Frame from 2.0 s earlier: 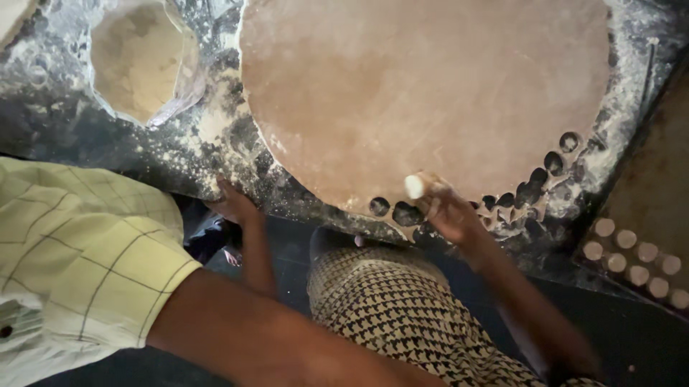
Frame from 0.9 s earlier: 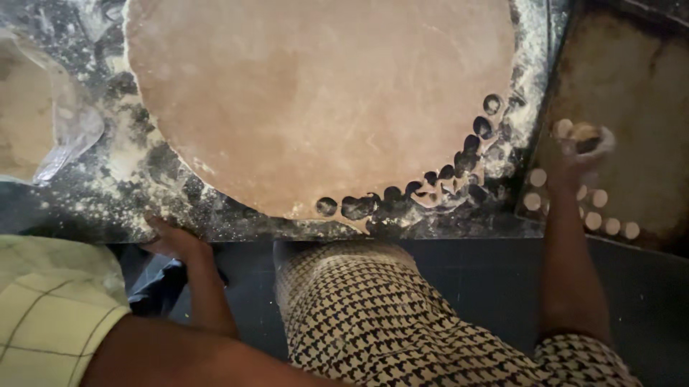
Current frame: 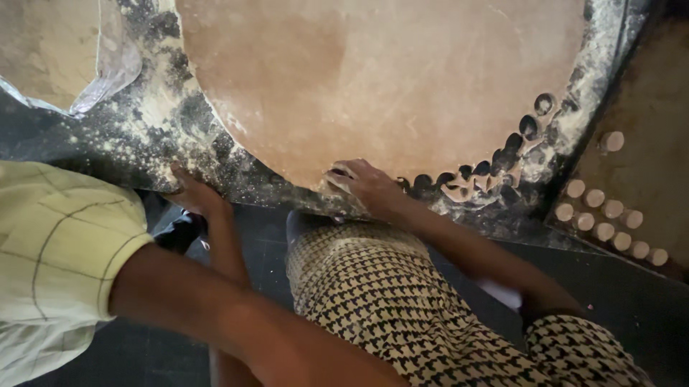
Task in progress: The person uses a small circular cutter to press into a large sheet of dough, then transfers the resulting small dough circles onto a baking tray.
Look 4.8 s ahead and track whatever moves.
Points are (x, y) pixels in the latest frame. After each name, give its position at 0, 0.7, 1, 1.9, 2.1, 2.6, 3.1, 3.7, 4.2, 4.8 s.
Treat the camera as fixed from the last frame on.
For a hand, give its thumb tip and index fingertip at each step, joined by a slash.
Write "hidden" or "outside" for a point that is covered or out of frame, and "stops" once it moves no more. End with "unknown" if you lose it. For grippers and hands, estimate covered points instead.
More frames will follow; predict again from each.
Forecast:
small round dough cutter: (339, 177) (382, 158) (511, 150) (640, 159) (489, 133) (319, 170) (312, 175) (602, 155) (647, 191) (481, 124)
small dough circle: hidden (367, 158) (506, 144) (612, 157) (624, 160) stops
small dough circle: hidden hidden hidden hidden hidden hidden hidden (600, 144) (637, 175) (644, 173)
left hand: (173, 167)/(161, 178) (171, 168)/(158, 180) (178, 158)/(164, 169) (168, 157)/(156, 176) (172, 158)/(162, 167) (176, 160)/(164, 170) (176, 160)/(161, 172) (181, 156)/(169, 171) (183, 147)/(168, 166) (183, 157)/(169, 170)
right hand: (340, 196)/(327, 175) (392, 155)/(381, 150) (527, 162)/(517, 156) (625, 164)/(653, 160) (487, 152)/(500, 130) (323, 186)/(308, 164) (313, 187)/(312, 165) (610, 176)/(606, 169) (637, 190)/(677, 190) (483, 142)/(499, 117)

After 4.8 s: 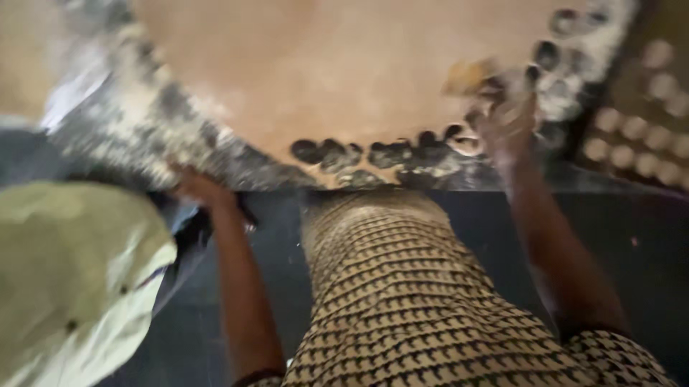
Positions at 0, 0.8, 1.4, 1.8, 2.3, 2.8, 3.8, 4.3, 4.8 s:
small round dough cutter: (473, 78) (285, 145) (337, 128) (599, 74) outside outside (240, 124) (251, 115) (529, 20)
small dough circle: hidden hidden (310, 151) (607, 64) hidden hidden hidden hidden outside
small dough circle: hidden hidden hidden hidden hidden hidden hidden (245, 125) (525, 9)
left hand: (173, 161)/(167, 175) (203, 161)/(192, 133) outside (375, 376)/(418, 351) (156, 149)/(150, 170) (166, 160)/(163, 163) (171, 149)/(162, 170) (172, 148)/(165, 172) (171, 155)/(170, 173)
right hand: (477, 100)/(495, 66) (295, 160)/(275, 142) (351, 128)/(340, 111) (613, 100)/(609, 82) outside outside (249, 128)/(224, 115) (247, 131)/(248, 105) (553, 36)/(537, 21)

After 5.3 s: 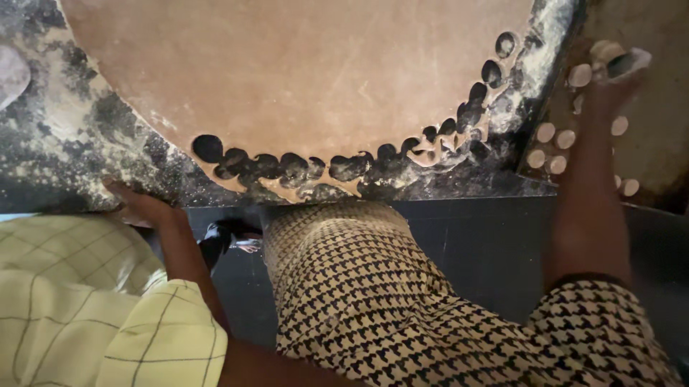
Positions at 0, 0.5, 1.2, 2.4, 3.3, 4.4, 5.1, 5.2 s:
small round dough cutter: (614, 60) (650, 54) (352, 118) (305, 92) (218, 107) outside outside outside
plastic bag of flour: (11, 75) (11, 75) (11, 75) (11, 75) (11, 75) outside outside outside
small dough circle: (601, 51) (578, 61) stops
left hand: (106, 176)/(122, 199) (105, 174)/(116, 189) (124, 177)/(111, 193) (260, 168)/(235, 148) outside (31, 140)/(42, 137) (27, 156)/(36, 150) (21, 162)/(29, 155)
right hand: (617, 55)/(652, 45) (630, 52)/(672, 41) (373, 127)/(363, 98) (334, 102)/(307, 85) (242, 97)/(217, 107) outside outside outside

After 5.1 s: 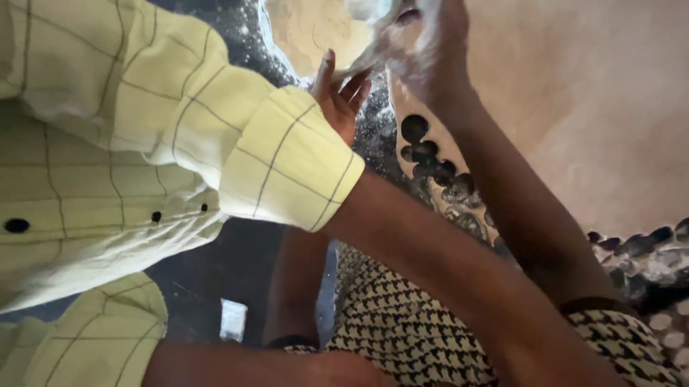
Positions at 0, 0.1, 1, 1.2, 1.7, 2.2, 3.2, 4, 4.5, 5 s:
small round dough cutter: (390, 10) (420, 10) (569, 228) (554, 253) (568, 298) (642, 309) (585, 274) (652, 314) outside outside
plastic bag of flour: (321, 34) (326, 30) (337, 54) stops
left hand: (325, 80)/(331, 79) (321, 81)/(325, 80) (380, 124)/(375, 114) (380, 123)/(373, 113) (380, 123)/(374, 111) (378, 116)/(373, 106) (377, 117)/(373, 113) (378, 113)/(373, 109) (373, 118)/(373, 112) (368, 120)/(370, 111)
right hand: (380, 25)/(402, 1) (430, 18)/(444, 4) (622, 248)/(598, 221) (566, 259)/(557, 234) (553, 302)/(567, 278) (624, 308)/(658, 306) (573, 286)/(599, 263) (680, 332)/(661, 309) outside outside

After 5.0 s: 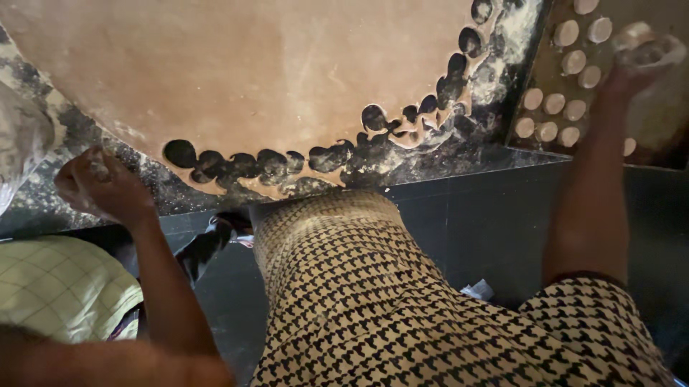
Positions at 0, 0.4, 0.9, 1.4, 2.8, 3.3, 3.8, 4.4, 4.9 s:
small round dough cutter: (639, 47) (484, 60) (349, 137) (353, 136) (328, 127) (320, 130) (327, 123) stops
left hand: (108, 160)/(95, 154) (110, 157)/(99, 157) (108, 158)/(96, 158) (109, 155)/(100, 156) (93, 161)/(81, 160) (94, 162)/(82, 161) (95, 162)/(83, 162) (98, 159)/(86, 158) (106, 145)/(93, 144)
right hand: (632, 42)/(661, 38) (483, 69)/(501, 46) (353, 157)/(342, 124) (354, 152)/(363, 126) (359, 125)/(328, 101) (344, 129)/(323, 105) (355, 124)/(329, 99) (361, 123)/(332, 99) (353, 122)/(326, 100)

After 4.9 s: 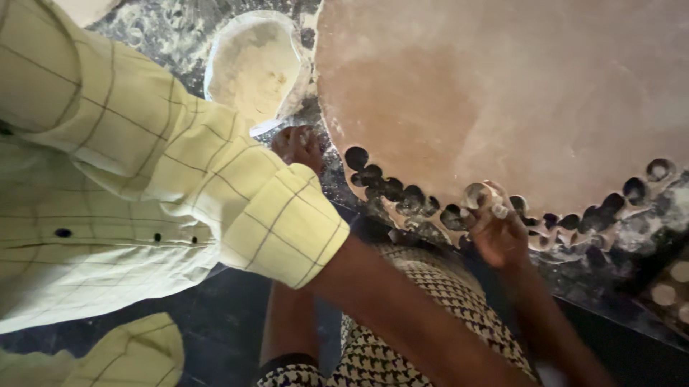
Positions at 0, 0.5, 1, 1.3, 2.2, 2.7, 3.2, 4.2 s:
small round dough cutter: (480, 197) (478, 198) (478, 195) (476, 194) (467, 191) (465, 192) (463, 189) (457, 188)
right hand: (510, 210)/(489, 183) (508, 209)/(488, 184) (500, 206)/(487, 183) (500, 206)/(487, 183) (495, 206)/(477, 180) (494, 206)/(475, 181) (487, 205)/(472, 179) (482, 201)/(468, 177)

